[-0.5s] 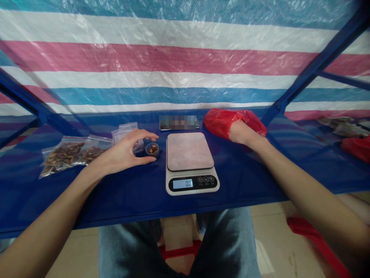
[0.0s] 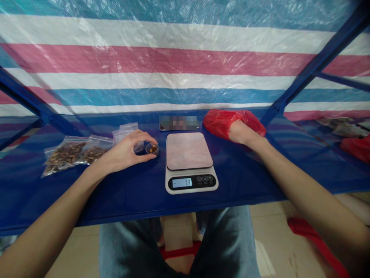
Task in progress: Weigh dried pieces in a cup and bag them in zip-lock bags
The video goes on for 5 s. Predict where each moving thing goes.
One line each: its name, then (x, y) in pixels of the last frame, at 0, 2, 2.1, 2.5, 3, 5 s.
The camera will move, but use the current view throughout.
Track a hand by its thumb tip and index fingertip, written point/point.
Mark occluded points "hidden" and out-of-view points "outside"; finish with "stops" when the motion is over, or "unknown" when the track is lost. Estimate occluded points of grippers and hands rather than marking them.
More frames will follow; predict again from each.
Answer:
small clear plastic cup: (151, 149) (187, 147) stops
pinch of brown dried pieces: hidden hidden hidden (234, 119) (222, 125) (188, 142)
left hand: (157, 155)/(157, 146) (162, 124)/(170, 127) (162, 124)/(169, 128) (162, 124)/(169, 127) (163, 125)/(170, 126) (170, 130)/(176, 129)
right hand: (216, 126)/(208, 123) (212, 127)/(209, 127) (213, 125)/(210, 125) (226, 123)/(224, 120) (221, 130)/(222, 123) unknown

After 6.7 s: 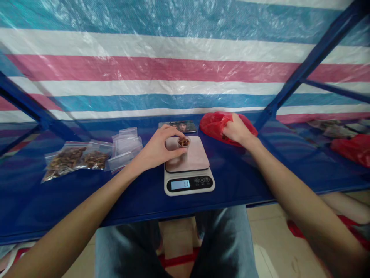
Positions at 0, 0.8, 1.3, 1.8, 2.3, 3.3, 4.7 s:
red plastic bag: (224, 126) (243, 126) (242, 128) (233, 128) (230, 130) (228, 131) (223, 128)
left hand: (187, 149)/(186, 140) (227, 130)/(225, 128) (220, 129)/(220, 127) (216, 133)/(215, 131) (210, 130)/(208, 129) (208, 129)/(204, 128) (207, 128)/(204, 127)
right hand: (219, 126)/(217, 127) (242, 124)/(233, 127) (228, 132)/(228, 133) (228, 127)/(228, 126) (227, 130)/(214, 130) (227, 131)/(218, 132) (229, 145)/(220, 133)

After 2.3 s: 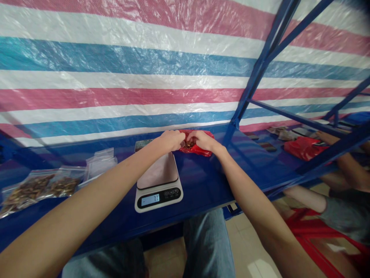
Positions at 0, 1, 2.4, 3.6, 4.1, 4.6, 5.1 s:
small clear plastic cup: hidden hidden hidden (155, 136) (104, 163) (118, 172) (120, 173)
red plastic bag: (194, 144) (194, 145) (192, 142) (185, 143) stops
left hand: (181, 145)/(180, 144) (179, 144)/(176, 143) (177, 143)/(176, 143) (161, 135)/(154, 146) (117, 161)/(114, 156) (124, 174)/(123, 169) (125, 176)/(126, 171)
right hand: (197, 143)/(187, 144) (196, 144)/(189, 146) (198, 157)/(190, 147) (187, 145)/(183, 141) (183, 191)/(175, 191) (185, 200)/(172, 193) (185, 148)/(181, 155)

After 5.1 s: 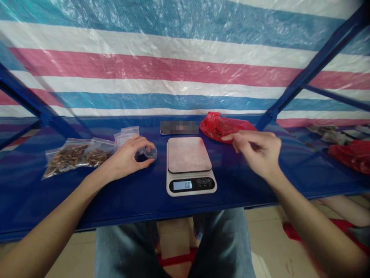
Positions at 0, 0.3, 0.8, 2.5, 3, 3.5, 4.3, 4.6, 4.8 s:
small clear plastic cup: (149, 153) (152, 154) (181, 145) (189, 153) stops
pinch of brown dried pieces: hidden hidden hidden hidden (235, 118) (236, 122) (196, 139) stops
left hand: (154, 157)/(155, 152) (157, 158)/(156, 150) (186, 149)/(189, 140) (156, 121)/(152, 145) stops
right hand: (234, 135)/(224, 142) (238, 97)/(226, 111) (247, 100)/(236, 113) (219, 133)/(209, 127) (227, 122)/(225, 122) (225, 126)/(227, 128) (188, 142)/(186, 145) (189, 144)/(186, 146) (189, 146)/(185, 148)

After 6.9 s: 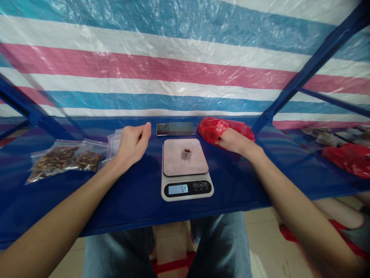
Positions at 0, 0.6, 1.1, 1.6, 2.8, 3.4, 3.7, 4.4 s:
pinch of brown dried pieces: hidden hidden hidden hidden (232, 125) (208, 134) (189, 143) (186, 150)

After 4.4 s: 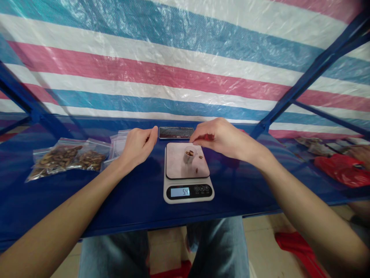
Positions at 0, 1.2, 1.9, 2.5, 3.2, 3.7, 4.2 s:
right hand: (197, 143)/(194, 149) (211, 157)/(210, 157) (198, 151)/(197, 151) (198, 144)/(197, 147) (191, 151)/(194, 154) (198, 172)/(196, 174) (200, 140)/(199, 144)

